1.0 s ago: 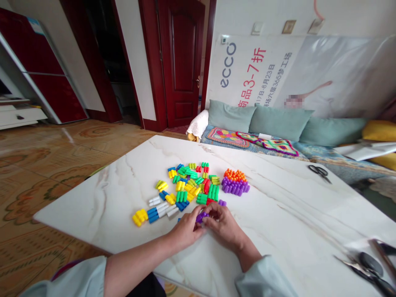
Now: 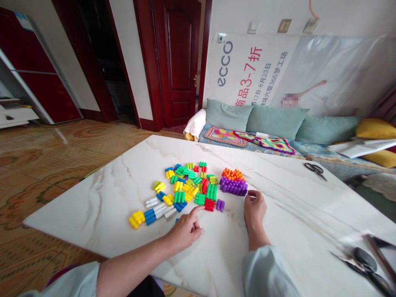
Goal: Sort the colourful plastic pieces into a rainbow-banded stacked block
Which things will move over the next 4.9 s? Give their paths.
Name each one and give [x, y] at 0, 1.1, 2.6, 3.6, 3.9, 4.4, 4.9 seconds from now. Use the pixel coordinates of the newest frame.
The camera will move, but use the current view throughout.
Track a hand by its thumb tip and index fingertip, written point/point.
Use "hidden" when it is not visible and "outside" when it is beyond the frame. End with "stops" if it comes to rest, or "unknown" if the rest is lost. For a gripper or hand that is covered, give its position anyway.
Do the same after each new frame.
lime green plastic piece: hidden hidden [193, 183] [193, 185] [201, 188] [206, 284] hidden
left hand: [200, 230]/[205, 209] [185, 182]/[189, 180] [189, 182]/[192, 178] [191, 183]/[192, 182] [193, 188]/[200, 186] [210, 253]/[223, 238] outside
right hand: [248, 196]/[247, 191] [221, 201]/[221, 198] [224, 209]/[219, 196] [222, 207]/[218, 196] [222, 207]/[219, 197] [222, 205]/[222, 196] [222, 205]/[223, 195]

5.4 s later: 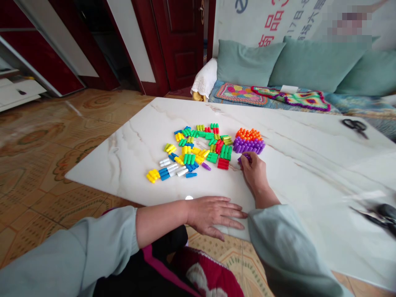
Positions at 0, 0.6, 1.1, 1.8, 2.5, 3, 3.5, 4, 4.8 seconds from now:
purple plastic piece: [244, 158] [255, 156] [263, 154] stops
yellow plastic piece: [153, 176] [153, 176] [153, 176] [153, 176] [154, 173] [178, 159] hidden hidden hidden
blue plastic piece: [164, 174] [164, 174] [164, 174] [164, 174] [164, 173] [187, 163] [186, 163] [185, 164] [193, 168]
white plastic piece: [173, 169] [173, 169] [173, 169] [173, 169] [174, 169] [194, 167] [196, 168] [194, 162] [203, 167]
white plastic piece: [182, 171] [182, 171] [182, 171] [182, 171] [182, 171] [197, 174] [197, 162] [197, 162] [211, 156]
single blue peg: [191, 175] [191, 175] [191, 175] [191, 175] [191, 175] [196, 189] [191, 201] [190, 184] [189, 164]
left hand: [226, 241]/[247, 231] [227, 241]/[245, 229] [227, 242]/[245, 228] [227, 242]/[243, 228] [158, 184]/[159, 156] [179, 163]/[178, 158] [195, 172]/[197, 163] [182, 168]/[193, 158] [194, 166]/[199, 165]
right hand: [242, 156]/[242, 154] [251, 156]/[252, 152] [264, 158]/[265, 151] [259, 160]/[256, 156] [253, 159]/[250, 157] [252, 159]/[249, 158] [221, 181]/[215, 173] [197, 182]/[187, 181] [209, 163]/[211, 156]

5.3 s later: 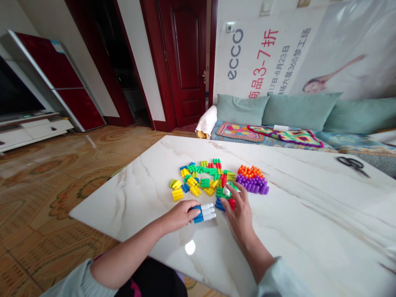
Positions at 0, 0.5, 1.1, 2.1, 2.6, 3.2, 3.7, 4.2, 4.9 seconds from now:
blue plastic piece: [197, 214] [201, 218] [209, 197] stops
white plastic piece: [208, 211] [212, 213] [213, 194] [203, 193] stops
green plastic piece: [233, 189] [233, 189] [233, 189] [233, 189] [234, 204] [241, 211] [245, 193] [236, 190] [236, 190]
red plastic piece: [232, 203] [232, 203] [232, 203] [232, 203] [214, 209] [218, 208] stops
left hand: [200, 211]/[201, 213] [201, 217]/[198, 222] [196, 201]/[201, 189] [213, 238]/[222, 222] [212, 238]/[222, 216] stops
right hand: [223, 198]/[226, 186] [210, 212]/[209, 210] [231, 195]/[232, 186] [236, 198]/[232, 185] [241, 214]/[236, 205] [243, 212]/[243, 210] [249, 196]/[249, 195] [244, 197]/[244, 196] [232, 211]/[226, 199]

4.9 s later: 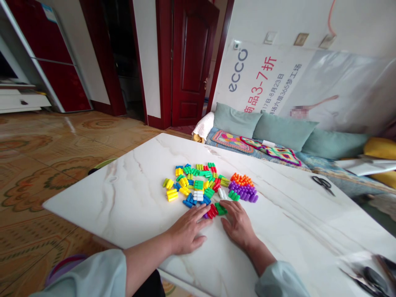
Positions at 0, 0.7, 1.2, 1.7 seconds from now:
green plastic piece: [220, 208] [248, 203] [243, 199] [243, 198]
right hand: [224, 216]/[220, 203] [245, 203]/[246, 203] [248, 202]/[247, 198] [237, 211]/[232, 202]

